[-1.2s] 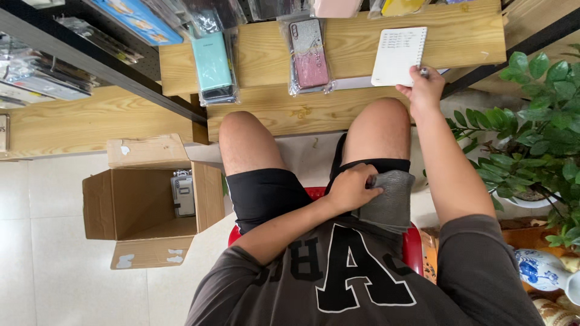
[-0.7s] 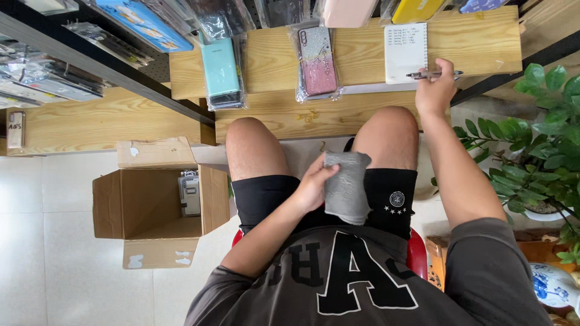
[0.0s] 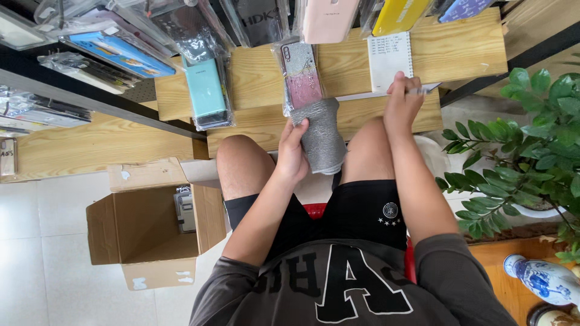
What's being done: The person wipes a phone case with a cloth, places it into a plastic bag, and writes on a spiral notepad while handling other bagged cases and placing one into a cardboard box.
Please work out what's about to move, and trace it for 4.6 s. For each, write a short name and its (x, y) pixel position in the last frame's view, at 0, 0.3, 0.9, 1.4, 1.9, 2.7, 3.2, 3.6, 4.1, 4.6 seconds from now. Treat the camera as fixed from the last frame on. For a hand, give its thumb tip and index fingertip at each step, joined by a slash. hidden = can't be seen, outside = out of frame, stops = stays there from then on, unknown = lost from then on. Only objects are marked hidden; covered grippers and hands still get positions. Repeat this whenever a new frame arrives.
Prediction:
black and clear pen: (412, 91) (398, 57) (395, 69) stops
gray cloth: (320, 136) (340, 118) (351, 66) (347, 65) (338, 70) stops
stack of bagged phone cases with pink glitter case: (302, 74) (302, 74) (302, 74) (302, 74) (292, 81) (168, 200) (165, 213) (198, 201) (203, 200) (199, 203)
left hand: (306, 124)/(307, 111) (333, 100)/(334, 96) (334, 54)/(336, 52) (351, 90)/(348, 64) (297, 101)/(275, 86) (181, 191)/(168, 173) (172, 212)/(168, 207) (202, 207)/(201, 201) (210, 201)/(209, 201) (207, 204)/(205, 200)
right hand: (399, 76)/(390, 94) (393, 77)/(400, 83) (344, 234)/(341, 215) (347, 229)/(345, 208) (319, 112)/(329, 105) (282, 199)/(272, 194) (335, 156)/(328, 152) (351, 135)/(343, 135) (352, 138)/(344, 138) (349, 141)/(342, 140)

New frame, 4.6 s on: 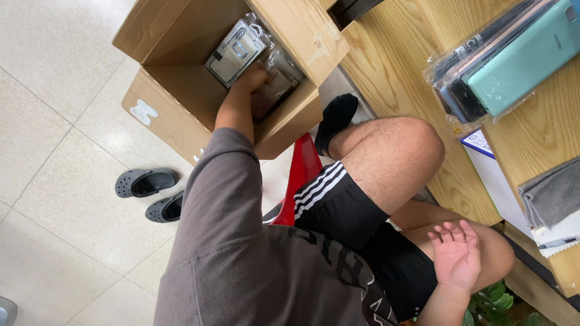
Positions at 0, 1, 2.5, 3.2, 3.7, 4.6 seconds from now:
stack of bagged phone cases with pink glitter case: (275, 83) (267, 53) (317, 143) stops
teal phone case: (524, 58) (524, 58) (524, 58) (524, 58) (524, 58) (479, 68)
left hand: (276, 88)/(274, 76) (262, 55)/(255, 61) (376, 214)/(399, 182) (401, 196)/(426, 153) (444, 151)/(463, 108) (452, 122)/(450, 80)
right hand: (474, 244)/(464, 227) (472, 243)/(462, 227) (452, 265)/(482, 260) stops

